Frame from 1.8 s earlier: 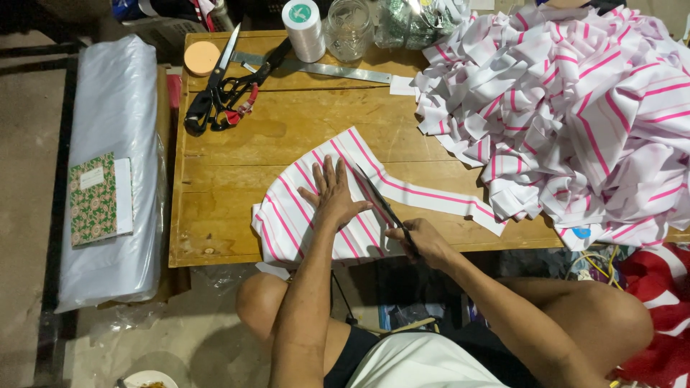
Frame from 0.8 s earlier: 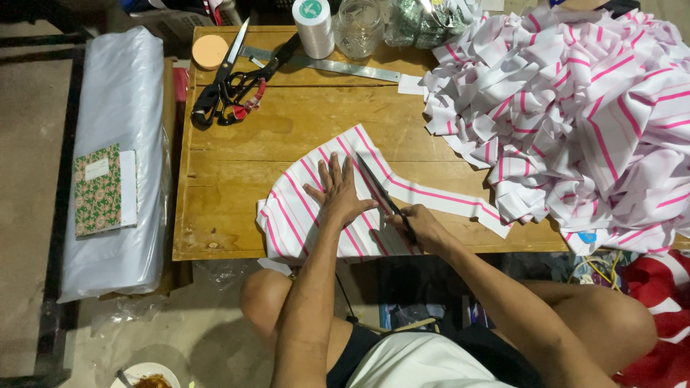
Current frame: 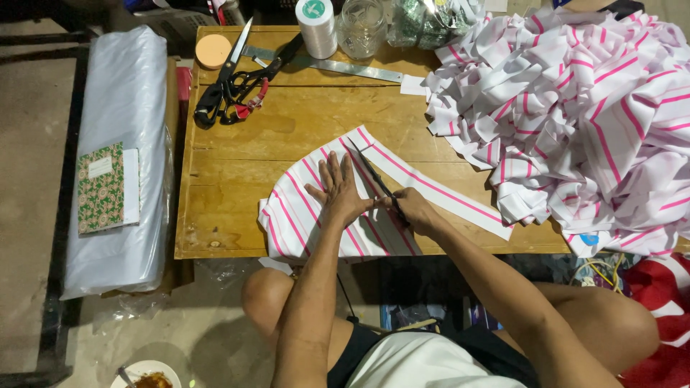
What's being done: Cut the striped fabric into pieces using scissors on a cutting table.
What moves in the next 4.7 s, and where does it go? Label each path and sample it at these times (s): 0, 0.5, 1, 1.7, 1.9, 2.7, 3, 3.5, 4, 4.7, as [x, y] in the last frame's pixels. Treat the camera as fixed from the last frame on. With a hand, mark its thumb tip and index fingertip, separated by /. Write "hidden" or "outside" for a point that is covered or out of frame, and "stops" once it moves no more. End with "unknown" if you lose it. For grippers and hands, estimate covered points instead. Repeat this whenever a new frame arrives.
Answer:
black-handled fabric scissors: [383, 188] [381, 187] [377, 181] [376, 178] [373, 178] [349, 181] [340, 179] [366, 160] [414, 182] [470, 299]
pink-striped white fabric panel: [327, 202] [327, 202] [327, 202] [327, 202] [327, 202] [327, 202] [327, 202] [342, 205] [333, 180] [321, 182]
narrow pink-striped fabric strip: [429, 186] [429, 186] [429, 186] [429, 186] [429, 186] [432, 173] [572, 68] hidden hidden hidden
left hand: [381, 205]/[346, 155] [380, 205]/[345, 155] [367, 206]/[343, 155] [364, 207]/[342, 157] [350, 181]/[324, 153] [406, 181]/[403, 164] [542, 68]/[547, 65] [363, 199]/[343, 180] [346, 170]/[330, 127] [397, 216]/[370, 189]
right hand: [376, 202]/[388, 213] [374, 203]/[388, 215] [366, 196]/[385, 208] [368, 192]/[378, 200] [377, 204]/[380, 208] [360, 205]/[366, 198] [366, 205]/[366, 200] [379, 179]/[382, 176] [421, 218]/[425, 211] [465, 313]/[485, 329]

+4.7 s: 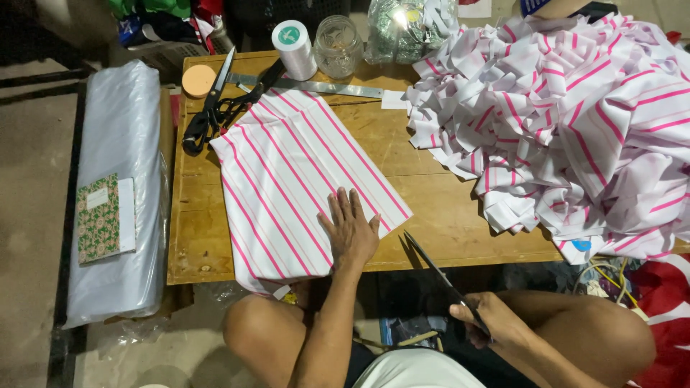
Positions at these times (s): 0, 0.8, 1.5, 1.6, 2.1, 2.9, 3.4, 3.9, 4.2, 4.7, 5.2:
black-handled fabric scissors: [453, 291] [436, 277] [426, 269] [426, 269] [421, 264] [406, 244] [404, 243] [398, 233] [393, 224] [387, 217] [385, 212]
left hand: [379, 214]/[351, 190] [377, 215]/[352, 191] [378, 215]/[354, 191] [378, 215]/[355, 191] [381, 215]/[357, 193] [379, 216]/[357, 194] [380, 219]/[359, 194] [379, 217]/[359, 192] [378, 222]/[359, 194] [377, 227]/[360, 197] [366, 235]/[363, 200]
right hand: [447, 305]/[469, 320] [425, 290]/[444, 303] [415, 281]/[436, 293] [417, 281]/[435, 291] [410, 278]/[426, 288] [394, 255]/[408, 266] [388, 253]/[406, 266] [387, 245]/[401, 256] [378, 230]/[392, 246] [375, 227]/[388, 239] [377, 224]/[389, 236]

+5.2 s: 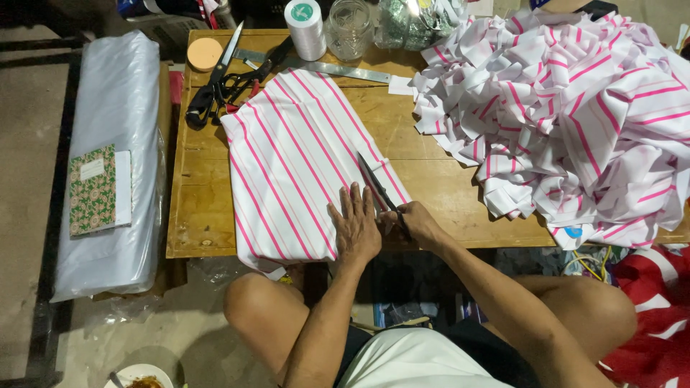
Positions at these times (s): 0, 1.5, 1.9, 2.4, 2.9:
black-handled fabric scissors: [388, 202] [373, 178] [370, 172] [367, 169] [392, 202]
pink-striped white fabric panel: [308, 169] [308, 169] [308, 169] [305, 161] [319, 182]
left hand: [369, 224]/[367, 189] [378, 232]/[369, 196] [376, 230]/[366, 196] [343, 183]/[319, 154] [354, 216]/[337, 189]
right hand: [380, 213]/[391, 225] [362, 185]/[372, 197] [353, 178]/[365, 191] [360, 182]/[370, 193] [389, 220]/[400, 229]

